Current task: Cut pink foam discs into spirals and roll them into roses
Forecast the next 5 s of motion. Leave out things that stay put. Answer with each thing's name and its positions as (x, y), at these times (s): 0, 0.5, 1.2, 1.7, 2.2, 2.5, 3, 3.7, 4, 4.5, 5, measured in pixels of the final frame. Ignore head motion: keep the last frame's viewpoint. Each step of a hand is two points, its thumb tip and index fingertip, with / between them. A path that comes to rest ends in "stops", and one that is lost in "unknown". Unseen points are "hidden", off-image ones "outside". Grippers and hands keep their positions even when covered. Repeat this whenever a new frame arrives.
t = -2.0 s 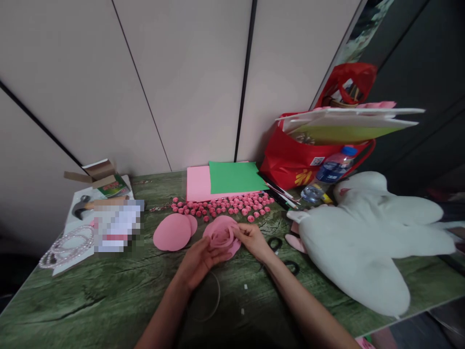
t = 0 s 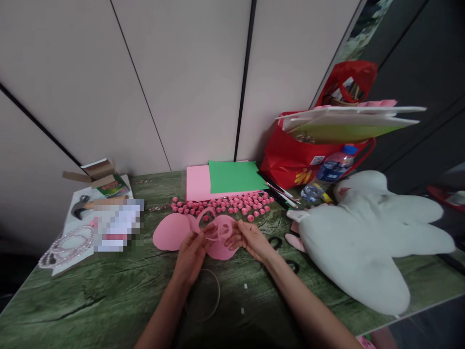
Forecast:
pink foam spiral: (217, 229) (212, 229) (226, 246) (223, 240) (223, 247) (227, 256) (226, 258) (223, 257) stops
left hand: (206, 232)/(207, 231) (206, 233)/(207, 222) (216, 238)/(221, 241) (212, 236)/(217, 237) (214, 236)/(215, 235) (218, 240)/(223, 244) (220, 242)/(221, 244) (221, 245)/(221, 240) (217, 241)/(216, 240) stops
right hand: (238, 222)/(226, 228) (231, 229)/(226, 220) (233, 228)/(230, 220) (232, 230)/(230, 221) (228, 233)/(226, 227) (224, 241)/(225, 237) (224, 239)/(224, 237) (222, 241)/(221, 237) (223, 240)/(219, 237) (222, 244)/(220, 240) (224, 244)/(220, 243)

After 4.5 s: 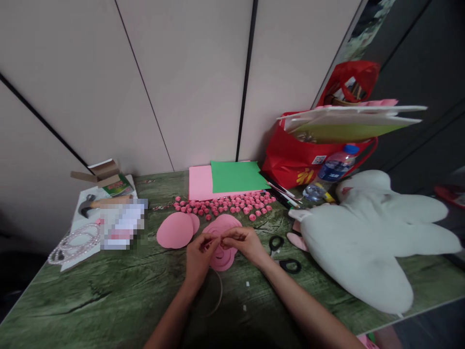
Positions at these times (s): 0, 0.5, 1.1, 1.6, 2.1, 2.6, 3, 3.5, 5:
pink foam spiral: (222, 254) (222, 254) (222, 254) (223, 254) (223, 255) (223, 256) (223, 258) (227, 261) (228, 261)
left hand: (221, 241)/(220, 239) (220, 240)/(219, 239) (221, 241)/(221, 242) (221, 241)/(221, 241) (221, 241)/(221, 240) (221, 241)/(221, 241) (222, 242)/(223, 244) (229, 245)/(229, 247) (230, 246)/(230, 249)
right hand: (224, 242)/(222, 238) (226, 241)/(222, 240) (224, 246)/(222, 242) (225, 245)/(222, 241) (224, 244)/(223, 242) (224, 243)/(223, 237) (228, 245)/(227, 237) (234, 247)/(231, 236) (235, 247)/(234, 234)

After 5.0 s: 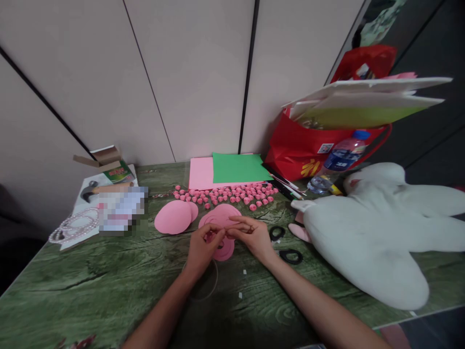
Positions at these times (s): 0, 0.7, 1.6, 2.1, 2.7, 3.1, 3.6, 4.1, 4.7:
pink foam spiral: (223, 246) (223, 247) (230, 252) (229, 252) (228, 254) (228, 258) (230, 259) (230, 257) (230, 254)
left hand: (226, 232)/(225, 235) (225, 230)/(225, 233) (227, 232)/(230, 236) (228, 234)/(231, 241) (234, 241)/(235, 254) (236, 250)/(234, 259) (231, 237)/(233, 247) (227, 232)/(228, 242) (230, 236)/(236, 228)
right hand: (230, 232)/(230, 219) (230, 235)/(228, 217) (230, 235)/(232, 219) (229, 238)/(231, 220) (226, 256)/(224, 224) (223, 267)/(222, 229) (228, 238)/(229, 232) (227, 237)/(226, 231) (236, 231)/(230, 231)

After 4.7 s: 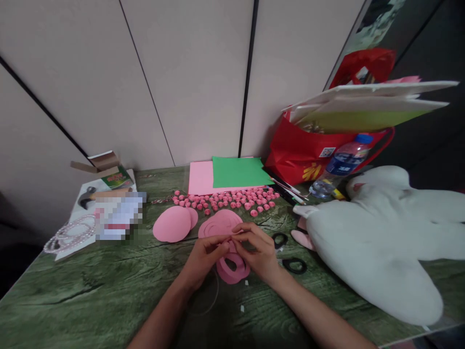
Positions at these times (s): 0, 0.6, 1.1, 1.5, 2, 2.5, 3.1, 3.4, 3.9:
pink foam spiral: (232, 266) (230, 263) (229, 259) stops
left hand: (232, 246)/(237, 237) (229, 241)/(230, 250) (228, 241)/(231, 245) stops
right hand: (238, 240)/(232, 241) (233, 237)/(239, 232) (231, 239)/(235, 237) (234, 238)/(234, 233) (235, 236)/(236, 227) (233, 239)/(234, 236) (234, 237)/(233, 231) stops

